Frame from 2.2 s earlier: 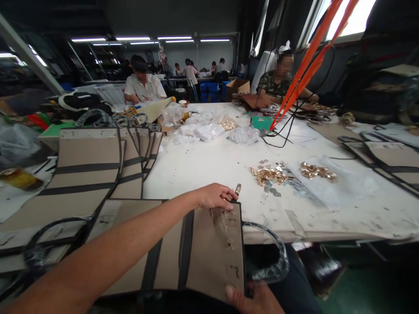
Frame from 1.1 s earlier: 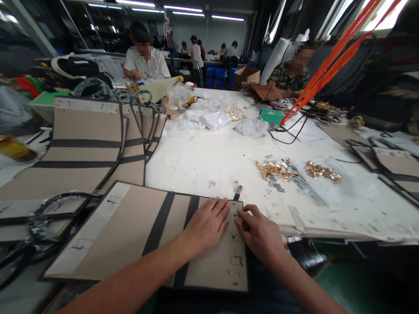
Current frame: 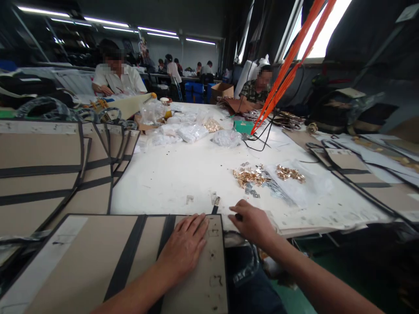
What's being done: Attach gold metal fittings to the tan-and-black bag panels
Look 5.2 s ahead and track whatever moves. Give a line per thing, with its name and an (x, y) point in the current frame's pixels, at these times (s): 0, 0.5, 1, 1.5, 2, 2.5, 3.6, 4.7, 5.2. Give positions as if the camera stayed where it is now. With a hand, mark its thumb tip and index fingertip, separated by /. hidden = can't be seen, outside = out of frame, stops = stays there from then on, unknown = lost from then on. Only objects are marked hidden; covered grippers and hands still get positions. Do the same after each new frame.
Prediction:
small pale-handled hand tool: (240, 217) hidden hidden hidden hidden (261, 231) (263, 220) (220, 217) (219, 217)
rectangular metal backing plate: hidden (256, 196) (214, 253) (213, 259) stops
narrow metal backing plate: hidden hidden hidden hidden hidden hidden (238, 205) (209, 225) (209, 226)
right hand: (233, 214)/(231, 212) (258, 197)/(259, 198) (218, 251)/(216, 248) (216, 254)/(213, 256) (217, 253)/(214, 256) (245, 215)/(243, 213) (242, 206)/(243, 206) (214, 225)/(211, 227) (213, 225)/(210, 228)

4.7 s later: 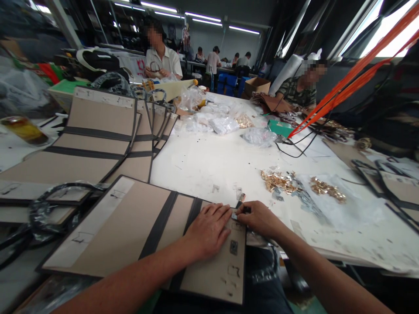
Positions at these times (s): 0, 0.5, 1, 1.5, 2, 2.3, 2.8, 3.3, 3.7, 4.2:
small pale-handled hand tool: (247, 211) (247, 211) (247, 212) (245, 214) (255, 212) (244, 208) (242, 207) (240, 207) hidden hidden
left hand: (230, 231)/(235, 211) (230, 230)/(234, 211) (230, 230)/(234, 211) (230, 231)/(234, 211) (231, 230)/(234, 211) (231, 230)/(235, 211) (229, 233)/(233, 214) (230, 232)/(234, 212) (231, 231)/(235, 212) (223, 313)/(240, 261)
right hand: (240, 217)/(236, 219) (240, 217)/(236, 219) (239, 214)/(235, 216) (239, 216)/(239, 218) (265, 187)/(269, 209) (244, 187)/(248, 209) (225, 191)/(236, 214) (242, 192)/(247, 218) stops

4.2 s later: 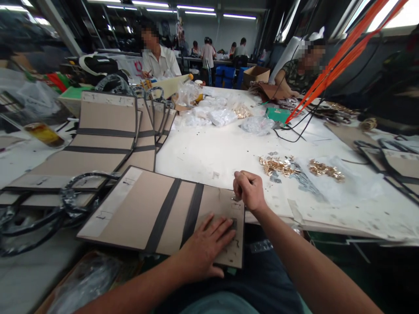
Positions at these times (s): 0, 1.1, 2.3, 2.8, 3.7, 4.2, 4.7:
tan-and-black bag panel with handles: (172, 216) (172, 216) (172, 216) (172, 216) (150, 215) (198, 189) (345, 220)
small pale-handled hand tool: hidden (243, 208) (228, 213) (245, 220) hidden hidden hidden
rectangular metal backing plate: (234, 224) (234, 224) (234, 224) (234, 224) (239, 182) (243, 149) (256, 193)
narrow metal backing plate: (236, 200) (236, 200) (236, 200) (236, 200) hidden hidden (231, 208)
left hand: (224, 275)/(236, 232) (227, 259)/(237, 221) (227, 260)/(234, 224) (227, 263)/(235, 225) (160, 194)/(169, 183) (221, 217)/(231, 193) (182, 177)/(203, 156)
right hand: (235, 172)/(240, 193) (249, 190)/(252, 209) (226, 187)/(235, 209) (247, 203)/(254, 226) (191, 222)/(196, 189) (183, 182)/(186, 178) (304, 162)/(288, 159)

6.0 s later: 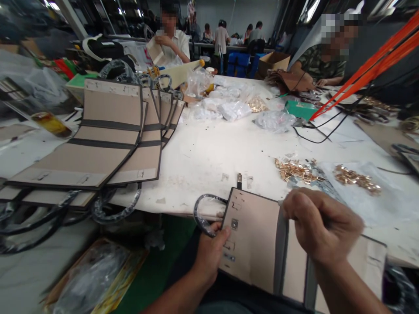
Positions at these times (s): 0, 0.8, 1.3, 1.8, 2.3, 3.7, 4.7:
tan-and-black bag panel with handles: (300, 257) (297, 246) (298, 242) (296, 246) (303, 262) (291, 245) (290, 248)
small pale-handled hand tool: hidden (246, 216) (231, 223) (225, 226) hidden (274, 228) hidden
narrow metal backing plate: (229, 256) (228, 256) (227, 261) (226, 259) (229, 265) hidden hidden
left hand: (232, 227)/(231, 230) (231, 227)/(232, 230) (231, 227)/(232, 230) (231, 230)/(231, 230) (233, 238)/(231, 238) (230, 211)/(236, 197) (229, 213)/(235, 195)
right hand: (292, 197)/(296, 222) (270, 190)/(273, 215) (234, 194)/(240, 221) (239, 207)/(244, 232) (244, 207)/(244, 206) (240, 212)/(237, 205) (331, 191)/(330, 193)

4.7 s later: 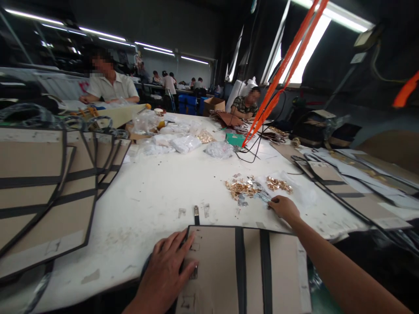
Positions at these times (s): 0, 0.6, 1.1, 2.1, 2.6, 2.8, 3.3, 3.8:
tan-and-black bag panel with handles: (252, 272) (257, 287) (254, 283) (259, 281) (256, 277) (257, 280) (253, 271) (254, 275)
small pale-handled hand tool: hidden hidden hidden hidden (201, 238) (201, 231) (185, 238) (194, 233)
narrow metal backing plate: (268, 203) (203, 233) (198, 242) (196, 240) (197, 244) (197, 245) (194, 245) (196, 241)
left hand: (192, 258)/(196, 234) (196, 266)/(195, 236) (196, 267)/(195, 237) (195, 242)/(191, 246) (197, 240)/(189, 241) (196, 240)/(188, 242) (193, 238)/(186, 244) (194, 237)/(186, 242)
right hand: (271, 202)/(272, 203) (208, 236)/(207, 235) (203, 241)/(200, 243) (203, 237)/(202, 239) (214, 203)/(221, 228) (203, 204)/(210, 225) (186, 208)/(196, 230) (198, 211)/(206, 233)

